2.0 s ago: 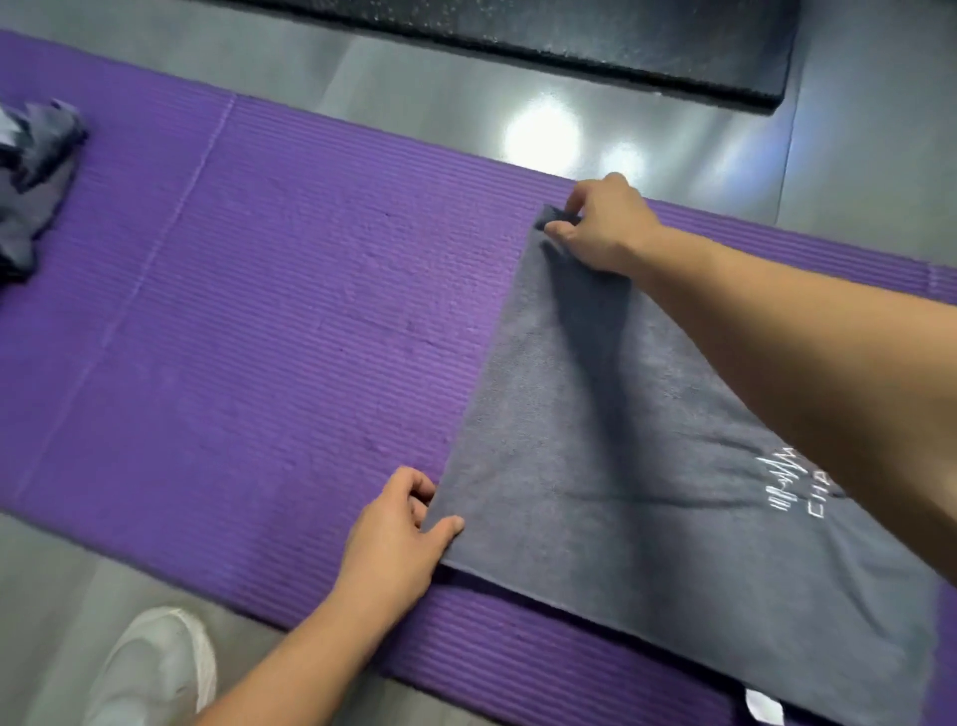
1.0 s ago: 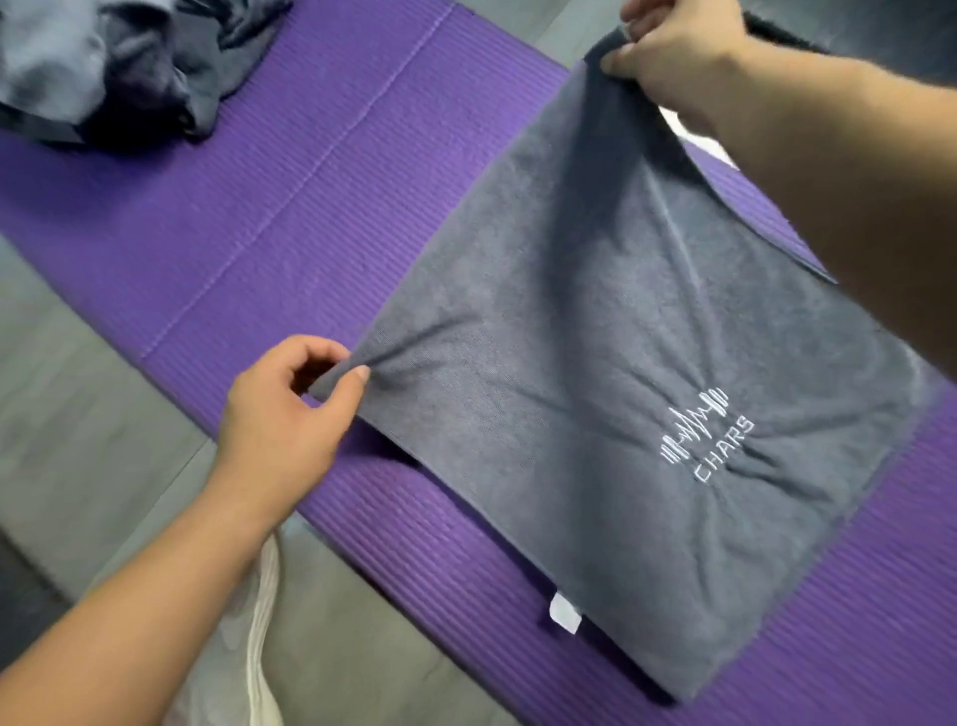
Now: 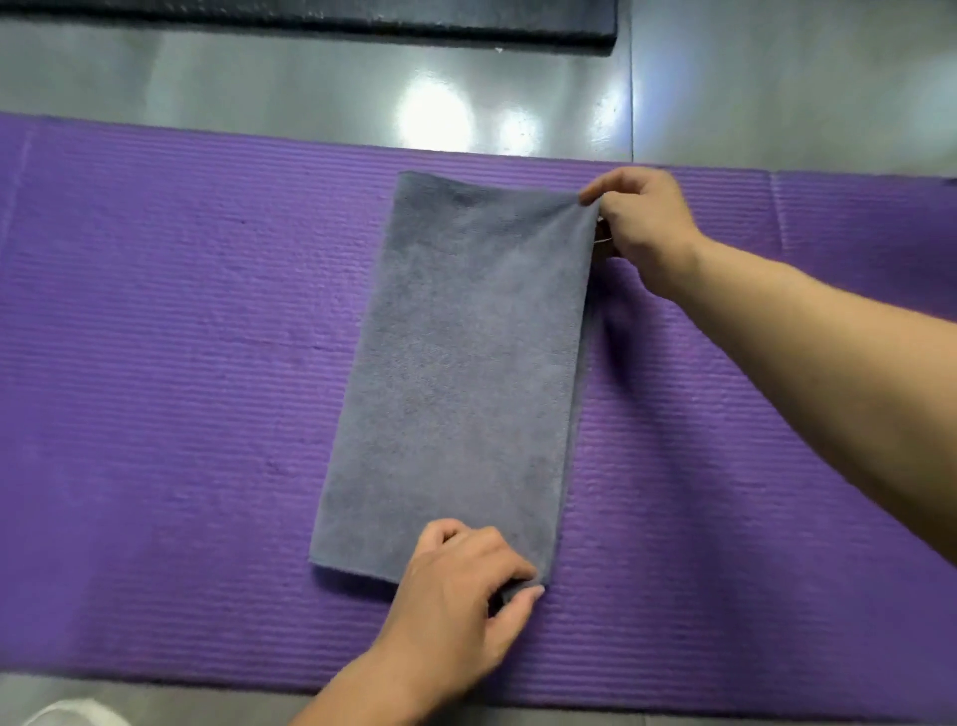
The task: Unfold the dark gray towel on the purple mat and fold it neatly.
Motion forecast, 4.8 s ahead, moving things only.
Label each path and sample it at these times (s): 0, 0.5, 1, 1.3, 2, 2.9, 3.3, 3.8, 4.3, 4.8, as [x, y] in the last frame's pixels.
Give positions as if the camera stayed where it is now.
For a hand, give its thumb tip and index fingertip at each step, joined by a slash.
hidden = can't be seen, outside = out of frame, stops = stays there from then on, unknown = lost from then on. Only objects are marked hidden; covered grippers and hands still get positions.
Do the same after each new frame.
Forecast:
dark gray towel: [464, 382] [475, 382] [465, 397] [463, 386] [529, 358] [520, 360] [516, 363] [520, 359] stops
left hand: [537, 589]/[524, 585] [481, 442]/[469, 417] [427, 249]/[388, 239] [400, 225]/[386, 226] [334, 412]/[322, 406] [464, 346]/[463, 291] [435, 330]/[397, 268] [426, 437]/[406, 374] [463, 473]/[449, 452] [467, 488]/[452, 450]
right hand: [608, 220]/[583, 209] [580, 256]/[601, 225] [540, 439]/[572, 425] [540, 460]/[560, 450] [672, 249]/[695, 232] [483, 353]/[480, 303] [607, 315]/[634, 263] [577, 433]/[590, 374] [561, 469]/[570, 447] [568, 456]/[583, 444]

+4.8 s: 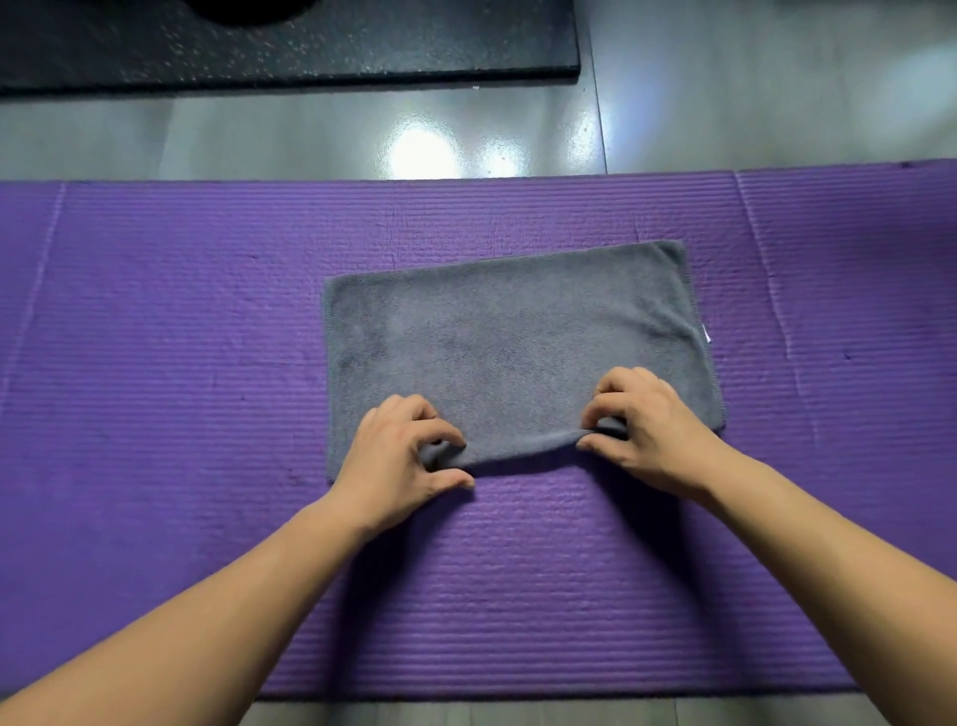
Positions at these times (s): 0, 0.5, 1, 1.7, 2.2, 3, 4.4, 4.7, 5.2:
dark gray towel: [520, 356] [516, 358] [513, 319] [507, 301] [491, 303] [499, 304] [520, 272] [535, 266] [573, 266]
left hand: [480, 482]/[462, 450] [454, 471]/[452, 449] [422, 309]/[415, 309] [426, 266]/[405, 276] [460, 325]/[466, 294] [371, 321]/[344, 281] [387, 287]/[410, 274] [505, 340]/[491, 257] [505, 322]/[510, 251]
right hand: [574, 445]/[587, 434] [606, 454]/[610, 430] [596, 295]/[604, 282] [550, 253]/[559, 235] [496, 313]/[502, 268] [588, 281]/[609, 235] [441, 297]/[435, 275] [517, 274]/[513, 217] [550, 303]/[549, 236]

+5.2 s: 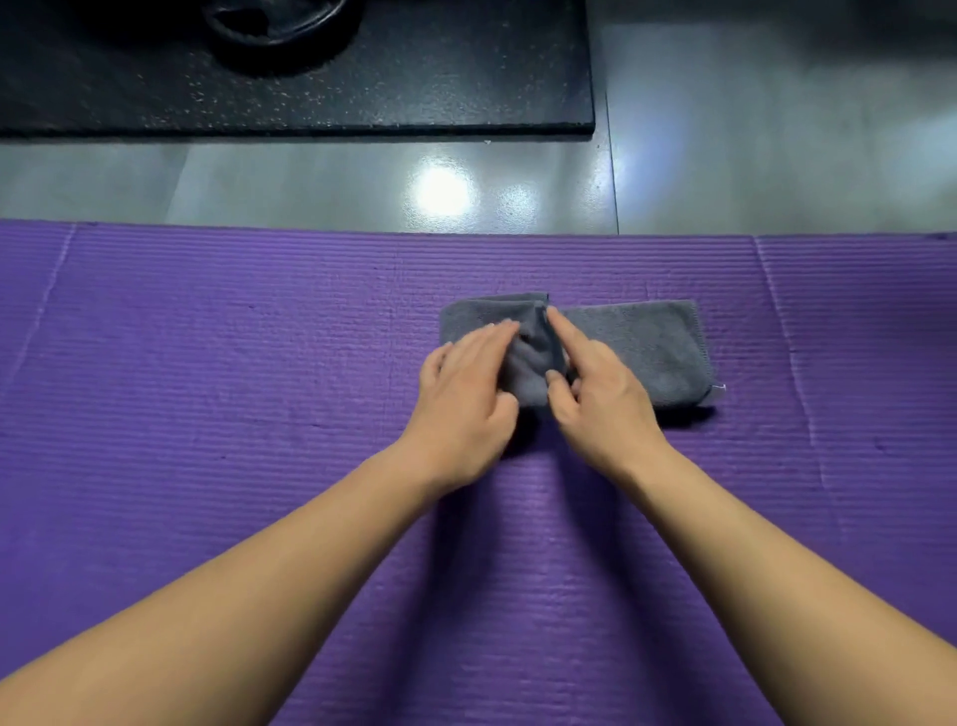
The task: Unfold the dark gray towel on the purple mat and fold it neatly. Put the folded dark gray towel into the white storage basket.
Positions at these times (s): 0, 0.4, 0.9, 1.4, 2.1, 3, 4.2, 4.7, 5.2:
dark gray towel: [576, 337] [580, 336] [561, 344] [557, 371] [595, 373] [575, 407] hidden hidden hidden
left hand: [498, 399]/[509, 320] [490, 377]/[486, 316] [496, 358]/[484, 373] [522, 405]/[558, 360] [567, 363]/[537, 372] [567, 357]/[524, 388] unknown
right hand: [550, 375]/[551, 305] [536, 369]/[546, 315] [522, 356]/[547, 342] [553, 343]/[530, 367] [609, 337]/[635, 355] [605, 390]/[596, 366] unknown

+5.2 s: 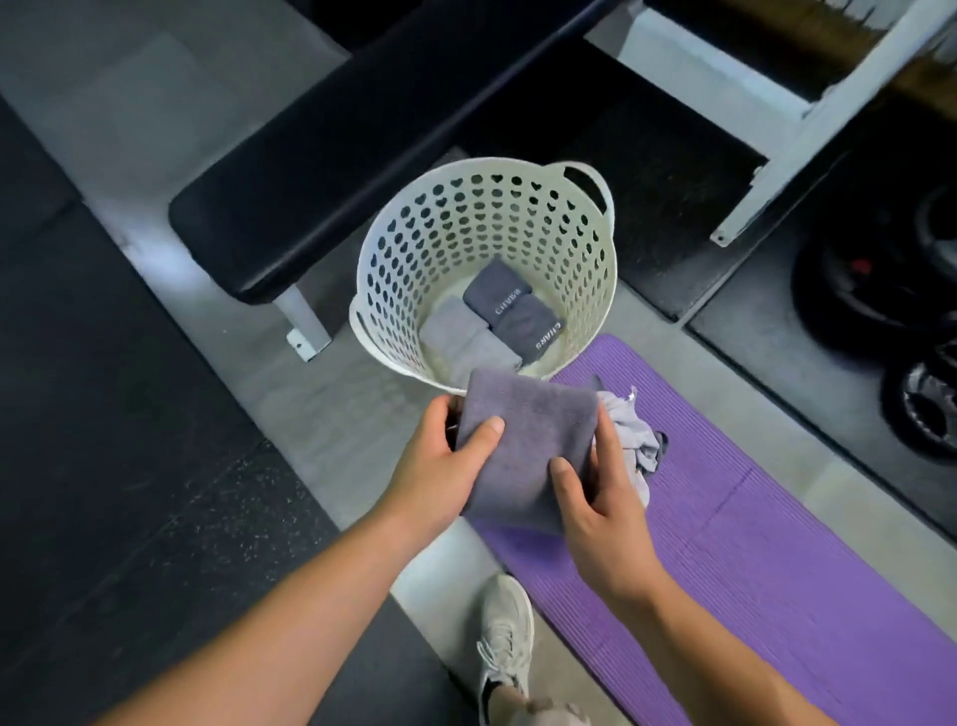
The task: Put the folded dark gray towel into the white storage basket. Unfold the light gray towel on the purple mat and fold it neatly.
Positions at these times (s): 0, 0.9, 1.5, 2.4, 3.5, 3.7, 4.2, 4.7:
dark gray towel: [528, 449] [496, 274] stops
light gray towel: [631, 442] [631, 442] [631, 442] [631, 442] [631, 442] [604, 451] [616, 458] [640, 492]
left hand: [498, 421]/[484, 411] [483, 256]/[485, 254] [489, 265]/[487, 268] [503, 269]/[507, 262] [590, 443]/[585, 424] [601, 445]/[592, 421] [621, 446]/[622, 452] [681, 514]/[665, 506]
right hand: [555, 459]/[590, 395] [498, 286]/[532, 268] [499, 294]/[532, 275] [527, 302]/[536, 296] [607, 504]/[617, 492] [600, 474]/[621, 457] [614, 458]/[642, 425] [689, 535]/[696, 548]

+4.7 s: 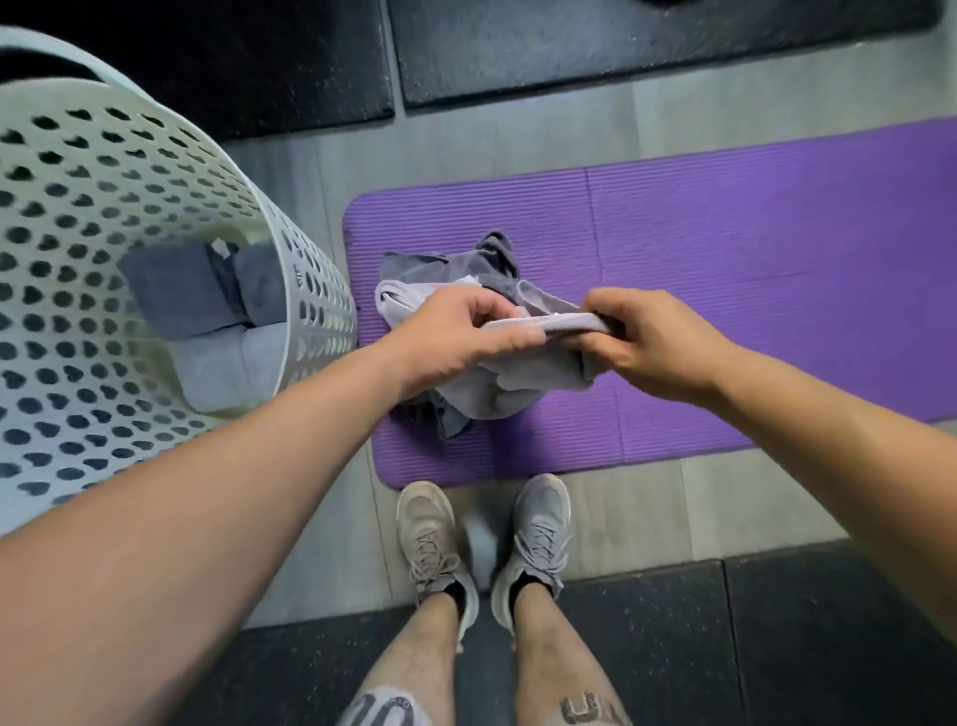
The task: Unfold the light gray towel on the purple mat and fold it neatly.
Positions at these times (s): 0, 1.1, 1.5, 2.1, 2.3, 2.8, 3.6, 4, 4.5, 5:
light gray towel: [501, 344] [896, 285] [895, 262] [835, 282] [814, 284] [842, 277] [852, 292] [868, 287] [809, 283] [826, 291]
left hand: [545, 335]/[528, 339] [949, 262]/[905, 278] [953, 218]/[940, 237] [892, 321]/[879, 333] [900, 301]/[887, 307] outside/[953, 253] [896, 239]/[879, 232] [914, 206]/[910, 212] [816, 222]/[808, 220] [654, 270]/[637, 273]
right hand: [576, 337]/[593, 342] outside outside outside outside outside outside outside outside [814, 254]/[813, 255]

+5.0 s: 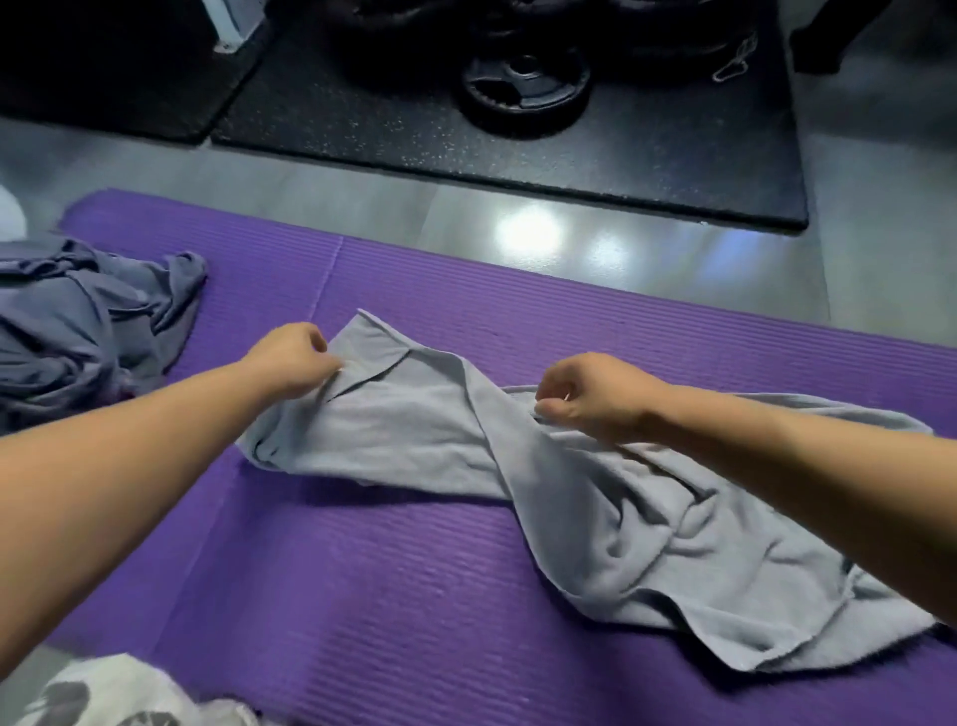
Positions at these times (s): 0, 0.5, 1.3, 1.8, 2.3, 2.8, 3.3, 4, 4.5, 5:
light gray towel: [576, 486] [486, 463] [442, 413] [438, 417] [405, 425] [418, 427] [482, 443] [568, 427] [618, 407] [615, 399]
left hand: [341, 361]/[324, 359] [331, 383]/[332, 373] [248, 468]/[265, 461] [211, 454]/[210, 482] [182, 489]/[179, 509] [185, 462]/[165, 482] [413, 404]/[427, 397] [566, 366]/[549, 367] [593, 317]/[584, 319] [654, 357]/[643, 333]
right hand: [538, 405]/[542, 410] [340, 343]/[374, 339] [361, 209]/[371, 227] [367, 248]/[370, 269] [306, 282]/[318, 283] [325, 289]/[323, 263] [553, 499]/[574, 493] [697, 419]/[711, 431] [843, 388]/[871, 403] [889, 389]/[905, 391]

